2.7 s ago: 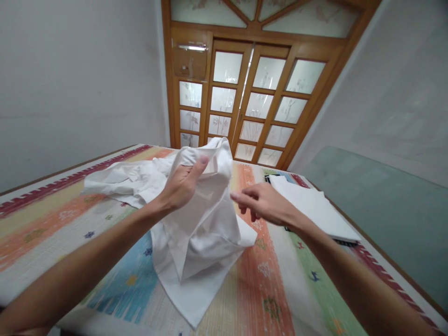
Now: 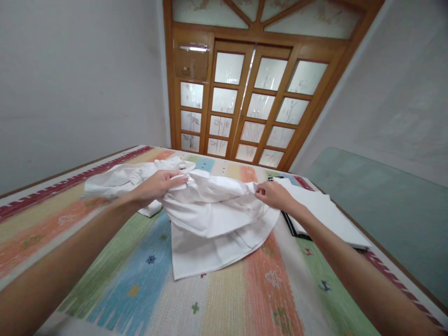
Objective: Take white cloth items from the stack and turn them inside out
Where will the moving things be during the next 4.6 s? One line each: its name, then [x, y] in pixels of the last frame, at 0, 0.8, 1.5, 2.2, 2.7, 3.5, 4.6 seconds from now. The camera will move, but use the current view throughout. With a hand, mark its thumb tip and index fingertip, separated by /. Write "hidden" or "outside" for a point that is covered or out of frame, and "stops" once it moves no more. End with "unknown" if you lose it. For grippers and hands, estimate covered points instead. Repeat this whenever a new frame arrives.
white collared shirt: [214, 215] [220, 231] [224, 229] [221, 230] [217, 235] [220, 238] [221, 241]
left hand: [191, 181]/[189, 187] [224, 216]/[228, 219] [228, 214]/[232, 220] [195, 203]/[194, 207] [200, 204]/[200, 205] [217, 215]/[216, 222] [222, 221]/[221, 227]
right hand: [257, 195]/[257, 198] [226, 212]/[226, 221] [231, 217]/[236, 227] [255, 187]/[254, 197] [216, 218]/[218, 221] [221, 212]/[219, 217] [218, 210]/[222, 221]

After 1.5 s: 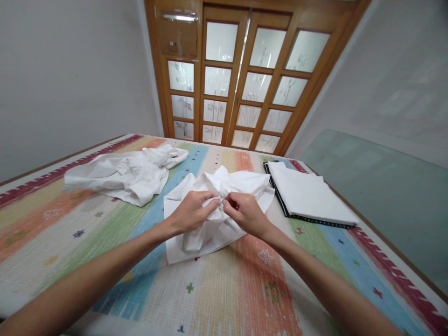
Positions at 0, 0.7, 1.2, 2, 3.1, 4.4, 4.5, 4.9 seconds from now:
white collared shirt: [216, 215] [212, 216] [208, 221] [211, 224] [213, 226] [198, 195] [200, 190] [190, 202]
left hand: [219, 200]/[224, 205] [183, 189]/[182, 194] [188, 191]/[189, 192] [208, 201]/[208, 209] [214, 207]/[213, 213] [177, 133]/[171, 141] [176, 131]/[170, 138] [157, 158]/[159, 155]
right hand: [223, 203]/[228, 212] [247, 172]/[247, 182] [208, 204]/[210, 207] [212, 198]/[211, 203] [209, 196]/[214, 207] [215, 150]/[215, 155] [223, 140]/[221, 147] [211, 176]/[220, 169]

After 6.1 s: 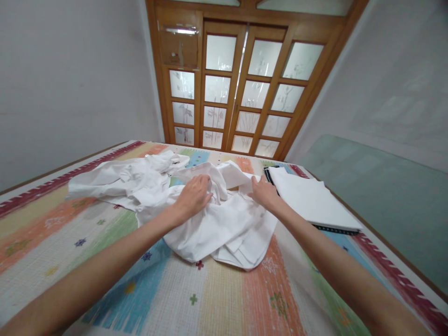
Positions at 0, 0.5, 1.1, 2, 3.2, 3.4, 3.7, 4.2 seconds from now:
white collared shirt: [214, 215] [207, 212] [191, 205] [182, 212] [198, 241] stops
left hand: [210, 194]/[210, 182] [199, 172]/[197, 176] [186, 175]/[181, 180] [173, 167]/[176, 176] [216, 208]/[216, 211] [218, 201]/[223, 202] [213, 201]/[224, 203] [217, 210]/[220, 216]
right hand: [248, 192]/[254, 179] [269, 189]/[268, 191] [237, 189]/[242, 182] [241, 179]/[244, 180] [215, 198]/[218, 197] [218, 196]/[222, 201] [218, 196]/[221, 204] [217, 206]/[217, 211]

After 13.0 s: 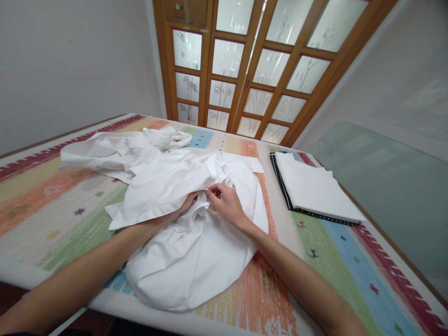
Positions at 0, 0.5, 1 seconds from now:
right hand: [208, 192]/[206, 194] [208, 192]/[206, 193] [216, 184]/[212, 185]

